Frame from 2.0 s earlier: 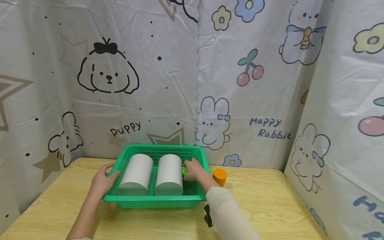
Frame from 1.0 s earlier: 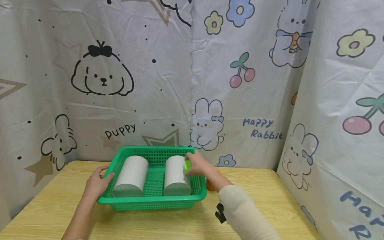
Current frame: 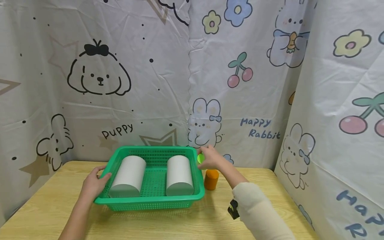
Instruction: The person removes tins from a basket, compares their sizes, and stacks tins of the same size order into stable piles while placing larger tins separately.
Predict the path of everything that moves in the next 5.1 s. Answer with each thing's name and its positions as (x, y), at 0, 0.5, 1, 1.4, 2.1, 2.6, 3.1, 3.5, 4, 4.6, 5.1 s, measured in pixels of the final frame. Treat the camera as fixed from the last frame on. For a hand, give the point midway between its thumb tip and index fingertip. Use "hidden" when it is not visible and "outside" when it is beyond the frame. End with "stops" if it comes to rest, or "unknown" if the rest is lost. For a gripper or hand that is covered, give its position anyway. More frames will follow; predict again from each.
small lime green tin: (201, 159) (208, 160) (211, 164) (212, 166) stops
right hand: (198, 160) (205, 161) (208, 165) (209, 167) (208, 167) (208, 167) (208, 167) (207, 167) (206, 164) (204, 158) (197, 157)

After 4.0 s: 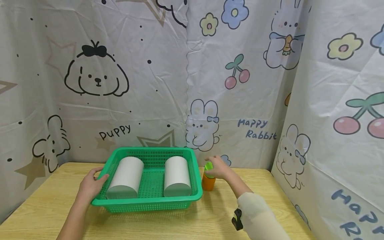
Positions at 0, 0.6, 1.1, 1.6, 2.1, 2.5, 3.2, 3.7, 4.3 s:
right hand: (204, 165) (202, 158) (195, 158) (186, 161) (177, 164) stops

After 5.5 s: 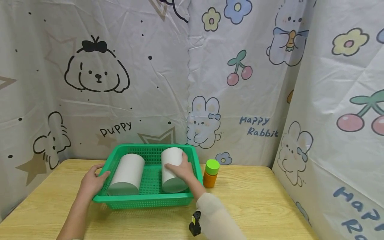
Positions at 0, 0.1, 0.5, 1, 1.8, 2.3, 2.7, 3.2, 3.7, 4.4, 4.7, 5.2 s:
large white tin: (174, 170) (174, 169) (175, 163) (178, 157) (185, 154) (195, 150) (203, 149) (214, 148) (223, 147) (238, 150) (241, 153) (244, 160)
right hand: (176, 156) (176, 155) (177, 150) (181, 144) (188, 142) (199, 138) (206, 138) (217, 137) (229, 137) (243, 140) (245, 142) (248, 150)

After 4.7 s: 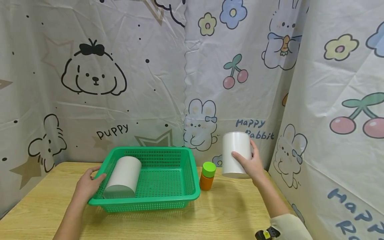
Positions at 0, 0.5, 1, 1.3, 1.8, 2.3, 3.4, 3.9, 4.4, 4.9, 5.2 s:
large white tin: (237, 155) (240, 162) (240, 168) (240, 172) (236, 174) (234, 175) (233, 177) (233, 178) (233, 178) (232, 175) (231, 174)
right hand: (241, 144) (244, 152) (243, 160) (242, 164) (237, 165) (235, 167) (235, 170) (234, 173) (235, 173) (233, 171) (232, 171)

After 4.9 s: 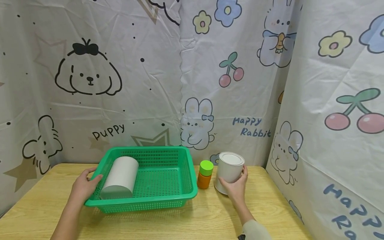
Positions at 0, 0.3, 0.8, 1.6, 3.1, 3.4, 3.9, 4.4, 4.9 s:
right hand: (231, 169) (229, 169) (228, 169) (228, 168) (230, 169) (231, 171) (231, 175) (227, 173) (217, 171)

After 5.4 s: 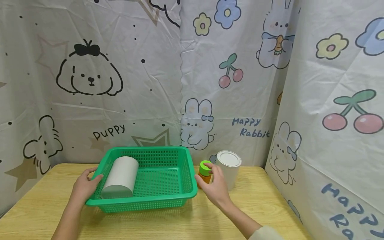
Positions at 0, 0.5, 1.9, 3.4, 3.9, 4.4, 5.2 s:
large white tin: (121, 178) (121, 178) (121, 178) (121, 176) (120, 176) (121, 176) (128, 173)
right hand: (199, 168) (176, 167) (136, 168) (130, 172) (130, 173) (123, 175) (130, 169)

